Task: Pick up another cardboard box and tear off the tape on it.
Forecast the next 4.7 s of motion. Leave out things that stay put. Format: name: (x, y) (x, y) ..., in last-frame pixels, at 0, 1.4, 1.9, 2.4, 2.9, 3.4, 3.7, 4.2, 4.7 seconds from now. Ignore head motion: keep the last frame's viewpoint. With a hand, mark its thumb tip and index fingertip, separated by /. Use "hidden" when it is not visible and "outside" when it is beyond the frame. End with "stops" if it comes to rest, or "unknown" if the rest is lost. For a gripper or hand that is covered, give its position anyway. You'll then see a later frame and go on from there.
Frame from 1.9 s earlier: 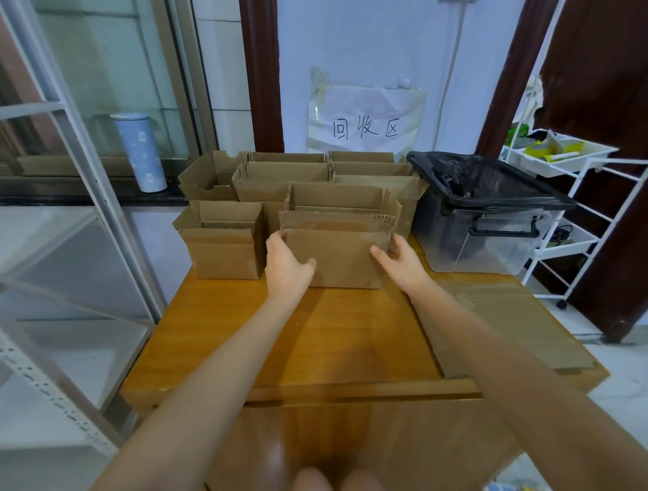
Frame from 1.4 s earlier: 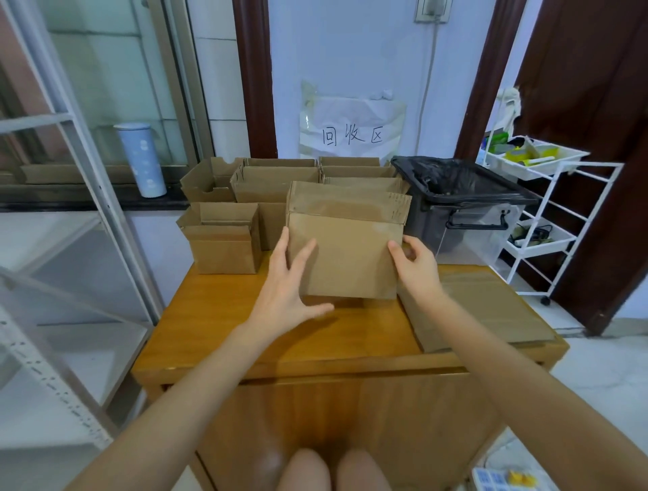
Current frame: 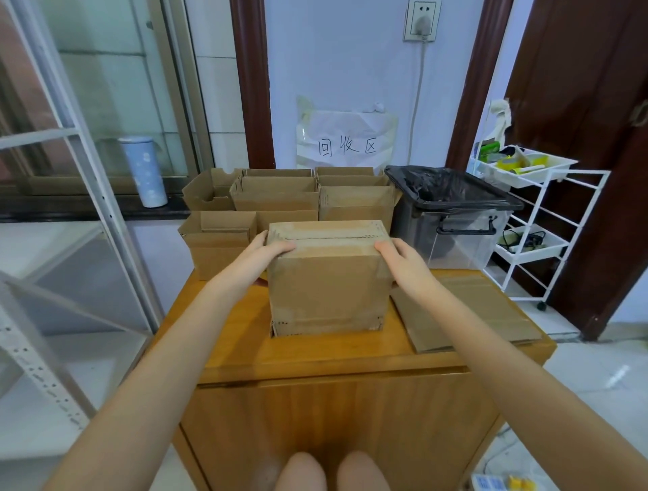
brown taped cardboard box: (329, 278) (323, 295) (322, 298) (324, 299) (325, 298) (323, 298) stops
strip of clear packing tape: (328, 236) (320, 254) (318, 261) (319, 260) (321, 260) (319, 261) stops
left hand: (295, 237)/(277, 230) (327, 301)/(326, 270) (313, 311)/(320, 276) (323, 302)/(323, 273) (326, 299)/(323, 275) (306, 299)/(318, 270) (304, 297)/(307, 287) stops
right hand: (377, 237)/(376, 237) (333, 290)/(341, 262) (353, 298)/(346, 285) (354, 290)/(355, 287) (344, 304)/(350, 277) (340, 289)/(341, 280) (323, 295)/(343, 285) (310, 297)/(329, 283) (323, 290)/(334, 292)

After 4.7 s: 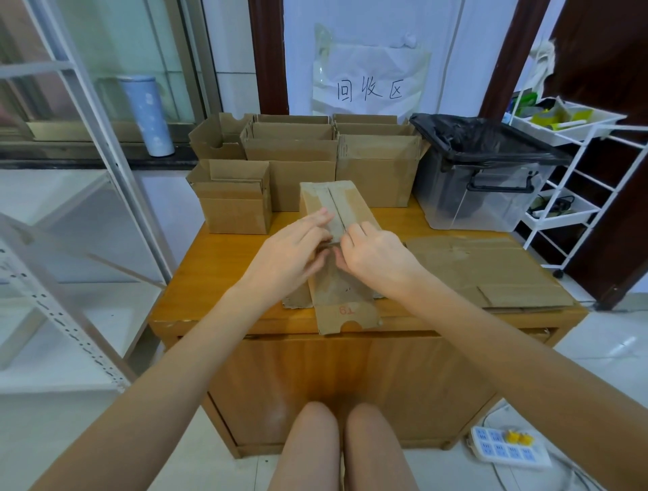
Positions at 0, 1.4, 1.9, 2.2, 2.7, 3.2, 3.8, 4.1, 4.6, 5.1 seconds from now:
strip of clear packing tape: (335, 213) (336, 218) (337, 219) (338, 220) (336, 221) (337, 220) (327, 226) (325, 227) (323, 228) (328, 221)
left hand: (325, 255)/(328, 238) (333, 248)/(331, 234) (327, 254)/(323, 245) (338, 239)/(324, 239) (318, 256)/(313, 233) (323, 237)/(326, 214) (306, 249)/(306, 230) (289, 240)/(293, 224) (298, 209)/(304, 209) (324, 196)/(332, 192)
right hand: (342, 246)/(355, 248) (347, 264)/(347, 249) (344, 263)/(354, 246) (351, 238)/(348, 235) (349, 233)/(345, 233) (344, 233)/(340, 232) (344, 235)/(340, 233) (344, 236)/(340, 234) (339, 250)/(338, 236) (340, 227)/(341, 230)

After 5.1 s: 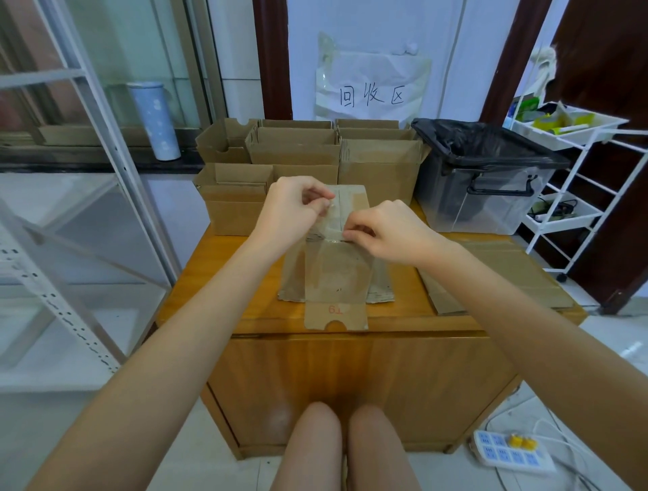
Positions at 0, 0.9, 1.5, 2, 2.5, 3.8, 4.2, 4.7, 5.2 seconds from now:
strip of clear packing tape: (330, 223) (329, 223) (328, 224) (328, 224) (331, 224) (346, 230) (352, 230) stops
left hand: (326, 198)/(334, 194) (319, 263)/(332, 229) (318, 266)/(326, 238) (321, 267)/(326, 237) (339, 261)/(329, 229) (355, 248)/(338, 237) (364, 241)/(352, 222) (362, 230)/(352, 221) (361, 230)/(344, 228)
right hand: (342, 228)/(343, 232) (326, 287)/(343, 221) (329, 272)/(345, 245) (327, 275)/(344, 241) (335, 249)/(343, 242) (366, 245)/(370, 232) (369, 247)/(376, 252) (367, 254)/(370, 242) (363, 259)/(366, 232)

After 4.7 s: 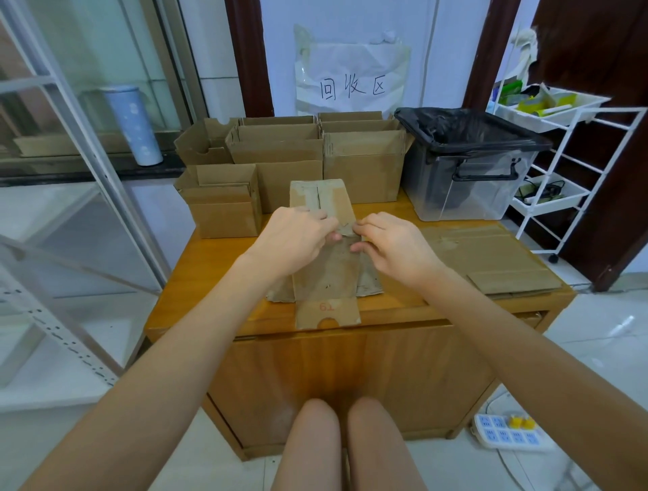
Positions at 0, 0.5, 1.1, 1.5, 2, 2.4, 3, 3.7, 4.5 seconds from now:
strip of clear packing tape: (339, 227) (339, 226) (339, 228) (343, 232) (331, 228) (309, 232) (305, 235) stops
left hand: (346, 225)/(337, 216) (345, 224)/(328, 223) (344, 230)/(329, 225) (346, 233)/(330, 225) (321, 234)/(311, 239) (289, 240)/(298, 240) stops
right hand: (353, 248)/(356, 236) (349, 254)/(352, 226) (365, 235)/(359, 210) (358, 233)/(356, 230) (345, 261)/(351, 233) (303, 278)/(312, 245) (311, 264)/(311, 245) (310, 258)/(310, 245) (316, 245)/(318, 241)

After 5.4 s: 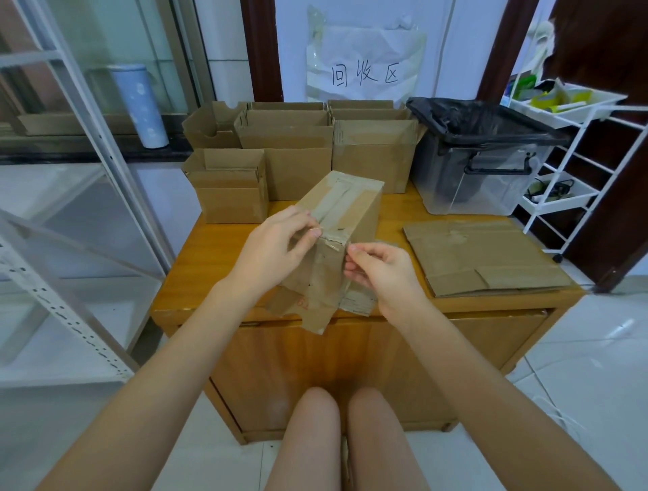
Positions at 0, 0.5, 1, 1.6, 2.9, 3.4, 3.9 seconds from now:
strip of clear packing tape: (337, 235) (341, 236) (347, 229) (340, 224) (337, 206) (331, 205) (330, 212)
left hand: (315, 231)/(318, 231) (318, 232)/(319, 233) (333, 228)/(328, 228) (345, 218)/(348, 203) (339, 181)/(327, 197) (339, 179)/(338, 192) (334, 215)/(324, 196)
right hand: (348, 248)/(346, 248) (357, 239)/(353, 245) (354, 218)/(355, 216) (342, 231)/(342, 212) (350, 202)/(338, 189) (334, 208)/(340, 200) (337, 217)/(334, 202)

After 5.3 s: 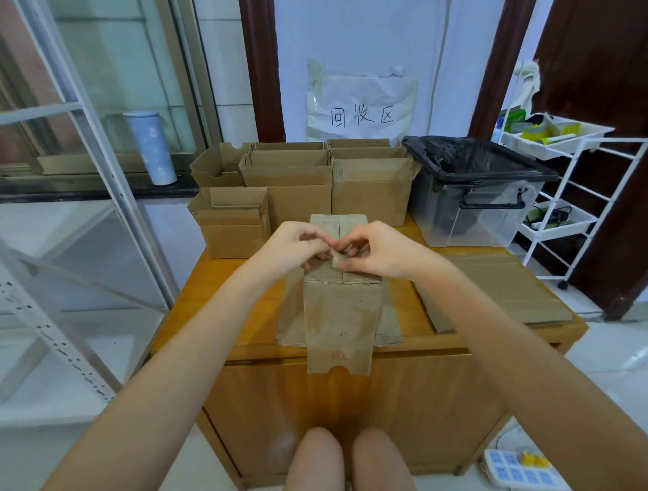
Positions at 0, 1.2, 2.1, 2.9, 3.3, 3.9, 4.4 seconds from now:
brown taped cardboard box: (341, 292) (350, 292) (311, 291) (312, 290) (311, 289) (313, 289) (305, 290)
strip of clear packing tape: (337, 256) (341, 236) (369, 217) (358, 219) (345, 232) (350, 238) (350, 238)
left hand: (329, 247)/(337, 244) (348, 251)/(341, 227) (285, 250)/(320, 244) (313, 239)/(317, 242) (318, 236)/(318, 237) (334, 245)/(323, 245) (324, 252)/(319, 250)
right hand: (334, 265)/(330, 249) (344, 240)/(339, 227) (368, 222)/(370, 217) (358, 218)/(364, 211) (338, 231)/(352, 226) (359, 274)/(368, 239) (362, 279)/(371, 257)

